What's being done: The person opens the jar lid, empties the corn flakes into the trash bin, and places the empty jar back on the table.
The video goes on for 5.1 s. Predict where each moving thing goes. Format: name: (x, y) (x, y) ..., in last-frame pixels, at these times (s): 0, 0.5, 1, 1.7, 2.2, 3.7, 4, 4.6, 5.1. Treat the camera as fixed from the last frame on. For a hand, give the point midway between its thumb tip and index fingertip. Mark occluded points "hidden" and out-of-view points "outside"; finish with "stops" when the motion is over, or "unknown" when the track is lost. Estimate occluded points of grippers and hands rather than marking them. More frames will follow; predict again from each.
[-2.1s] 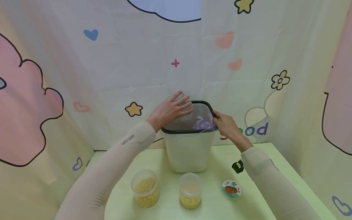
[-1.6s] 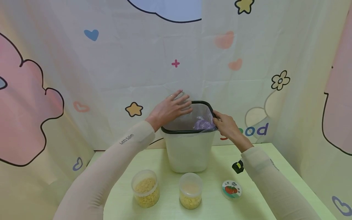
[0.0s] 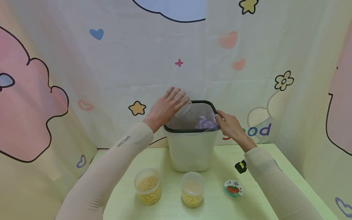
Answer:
clear plastic jar: (182, 106) (179, 102) (179, 98) (178, 102) (179, 106) (183, 133) (188, 140) (196, 154) (202, 159)
left hand: (179, 108) (178, 101) (176, 96) (175, 102) (176, 106) (181, 131) (186, 138) (194, 150) (201, 155)
right hand: (215, 112) (215, 110) (216, 111) (216, 115) (214, 121) (219, 146) (222, 151) (228, 161) (235, 167)

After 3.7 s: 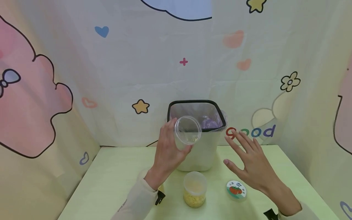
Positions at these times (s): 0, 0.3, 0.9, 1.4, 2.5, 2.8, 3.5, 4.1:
clear plastic jar: (187, 133) (192, 140) (199, 154) (205, 160) (223, 176) (226, 179) (233, 188) (233, 191)
left hand: (185, 131) (190, 137) (198, 150) (204, 155) (222, 171) (225, 174) (230, 183) (228, 186)
right hand: (223, 146) (226, 152) (232, 161) (239, 168) (251, 178) (254, 179) (256, 182) (253, 183)

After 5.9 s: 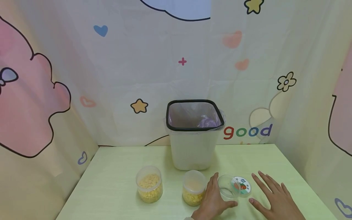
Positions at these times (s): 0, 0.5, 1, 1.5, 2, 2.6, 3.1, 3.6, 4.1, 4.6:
left hand: (225, 182) (226, 176) (224, 171) (217, 168) (213, 166) (204, 170) (196, 172) (192, 176) (192, 178) (194, 179)
right hand: (246, 181) (246, 178) (241, 175) (234, 171) (227, 169) (215, 167) (206, 168) (203, 169) unknown

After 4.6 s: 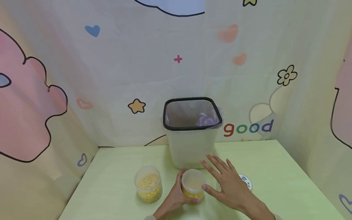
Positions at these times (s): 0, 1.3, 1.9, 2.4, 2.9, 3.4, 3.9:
small clear jar of corn flakes: (193, 190) (189, 183) (187, 181) (187, 180) stops
plain translucent jar lid: (194, 180) (192, 175) (194, 173) (194, 173) (195, 173) (196, 175) (194, 176)
left hand: (193, 179) (192, 175) (192, 172) (191, 171) (190, 170) (190, 171) (191, 173)
right hand: (200, 169) (193, 167) (190, 165) (190, 164) (189, 165) (189, 168) (189, 176)

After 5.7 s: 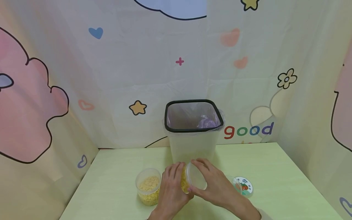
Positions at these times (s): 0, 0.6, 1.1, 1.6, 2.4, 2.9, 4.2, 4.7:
right hand: (190, 170) (192, 177) (189, 169) (190, 163) (188, 173) (188, 176) (189, 169) (189, 177)

